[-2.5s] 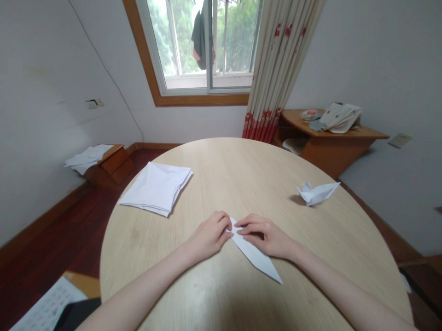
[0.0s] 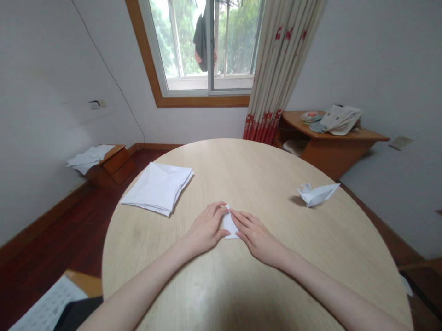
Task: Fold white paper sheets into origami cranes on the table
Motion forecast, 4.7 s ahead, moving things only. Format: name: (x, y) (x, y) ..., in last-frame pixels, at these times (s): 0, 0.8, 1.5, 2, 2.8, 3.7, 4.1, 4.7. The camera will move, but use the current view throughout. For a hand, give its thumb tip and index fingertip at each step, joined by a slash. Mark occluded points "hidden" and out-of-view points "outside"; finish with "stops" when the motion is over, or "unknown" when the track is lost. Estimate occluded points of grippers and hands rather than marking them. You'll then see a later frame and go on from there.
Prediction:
white origami crane: (230, 225) (231, 224) (234, 228) (233, 229) (234, 222) (239, 218) (237, 216) (235, 218)
left hand: (229, 231)/(232, 211) (227, 228)/(228, 212) (231, 234)/(230, 227) (236, 234)/(234, 237) (230, 233)/(234, 234) (235, 230)/(236, 233) (235, 228)/(236, 231) (235, 227)/(229, 212)
right hand: (237, 232)/(227, 214) (237, 230)/(232, 213) (239, 227)/(229, 217) (236, 231)/(228, 219) (239, 227)/(234, 214) (239, 225)/(245, 229) (240, 222)/(239, 225) (240, 225)/(242, 207)

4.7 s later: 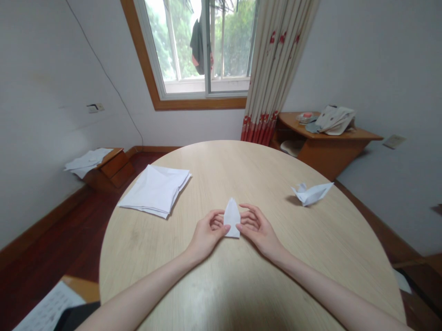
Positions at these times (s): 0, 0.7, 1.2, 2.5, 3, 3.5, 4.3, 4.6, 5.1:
white origami crane: (232, 219) (233, 232) (234, 228) (236, 235) (234, 234) (236, 228) (237, 226) (237, 217) (233, 212)
left hand: (232, 227)/(227, 213) (231, 227)/(228, 237) (228, 225)/(226, 217) (232, 230)/(232, 241) (232, 227)/(228, 238) (228, 221)/(225, 226) (222, 212)/(218, 222) (220, 212)/(216, 220) (211, 208)/(212, 217)
right hand: (237, 225)/(239, 208) (236, 228)/(239, 230) (239, 223)/(237, 226) (238, 232)/(236, 239) (238, 230)/(237, 239) (243, 224)/(243, 232) (247, 223)/(247, 228) (253, 208)/(252, 222) (253, 205)/(254, 211)

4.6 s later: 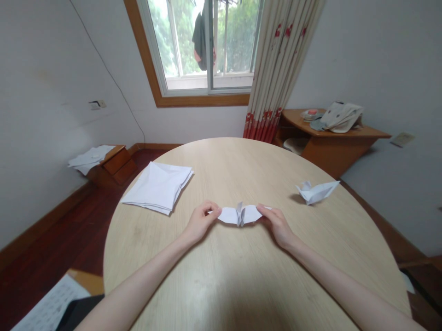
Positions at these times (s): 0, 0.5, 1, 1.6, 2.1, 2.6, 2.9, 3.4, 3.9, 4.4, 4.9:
white origami crane: (240, 215) (236, 210) (236, 208) (233, 215) (231, 216) (231, 214) (238, 221) (240, 230) (240, 232) (240, 232) (240, 227)
left hand: (222, 209)/(218, 218) (213, 206)/(215, 215) (210, 204)/(211, 212) (212, 208)/(219, 204) (225, 217)/(229, 216) (220, 211)/(225, 214) (227, 217)/(230, 220) (230, 225)/(234, 209) (230, 228)/(237, 213) (229, 229)/(230, 224) (227, 228)/(233, 224)
right hand: (256, 206)/(254, 220) (257, 203)/(257, 209) (260, 201)/(262, 211) (254, 207)/(256, 217) (254, 208)/(255, 219) (261, 207)/(258, 232) (251, 211)/(251, 213) (243, 222)/(249, 230) (242, 227)/(248, 232) (242, 228)/(247, 233) (244, 223)/(248, 228)

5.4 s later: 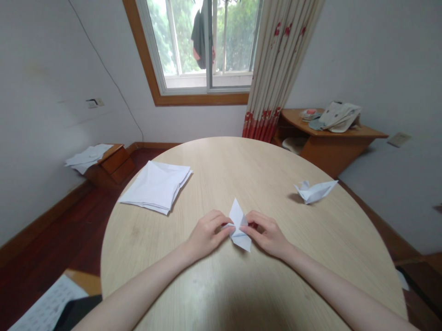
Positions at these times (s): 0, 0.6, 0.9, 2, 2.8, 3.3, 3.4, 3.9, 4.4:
white origami crane: (238, 228) (237, 226) (237, 221) (239, 221) (246, 220) (289, 202) (300, 202) (313, 208) (311, 212)
left hand: (234, 228)/(233, 225) (230, 223)/(224, 229) (227, 217)/(224, 224) (219, 219)/(231, 232) (234, 230)/(235, 230) (268, 204)/(259, 214) (280, 204)/(270, 214) (291, 206)/(288, 217) (284, 208)/(286, 220)
right hand: (242, 225)/(247, 232) (241, 224)/(247, 230) (243, 219)/(246, 225) (257, 202)/(254, 207) (260, 205)/(259, 201) (316, 192)/(316, 186) (328, 194)/(330, 190) (338, 197)/(343, 196) (341, 202)/(336, 201)

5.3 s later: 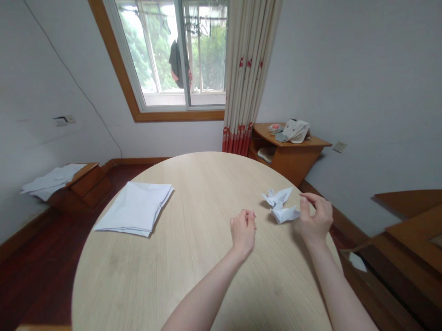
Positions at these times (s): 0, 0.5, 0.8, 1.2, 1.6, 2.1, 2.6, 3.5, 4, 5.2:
square white paper sheet: (136, 207) (136, 207) (136, 207) (136, 207) (136, 207) (136, 207) (136, 207) (137, 204) (137, 205) (159, 193)
left hand: (252, 211)/(256, 218) (252, 211)/(257, 219) (252, 211)/(256, 219) (251, 211)/(257, 218) (251, 211)/(256, 218) (230, 205)/(235, 211) (185, 211)/(189, 216) (158, 212)/(154, 213) (154, 216)/(155, 215) (165, 214)/(169, 199)
right hand: (304, 199)/(299, 197) (289, 202)/(294, 195) (287, 205)/(289, 195) (285, 203)/(289, 195) (292, 200)/(296, 194) (260, 215)/(255, 210) (215, 225)/(205, 221) (201, 218)/(190, 216) (198, 223)/(190, 224) (218, 234)/(206, 231)

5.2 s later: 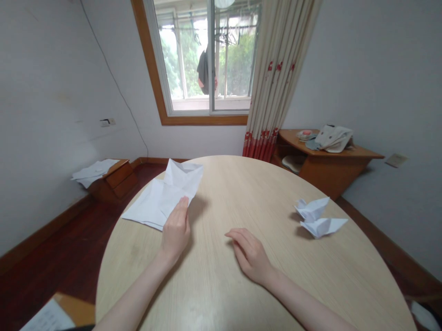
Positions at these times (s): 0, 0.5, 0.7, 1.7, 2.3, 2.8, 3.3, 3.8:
square white paper sheet: (181, 190) (214, 210) (215, 210) (233, 221) (234, 221) (237, 221) (235, 221) (235, 225)
left hand: (184, 213)/(189, 198) (215, 238)/(219, 228) (221, 241)/(221, 232) (221, 255)/(233, 249) (224, 255)/(231, 246) (223, 250)/(224, 245) (220, 246)/(227, 240) (212, 230)/(208, 242)
right hand: (238, 243)/(225, 237) (240, 237)/(229, 221) (239, 238)/(226, 221) (239, 252)/(230, 228) (236, 253)/(230, 228) (243, 260)/(232, 232) (244, 247)/(234, 237) (247, 268)/(234, 237)

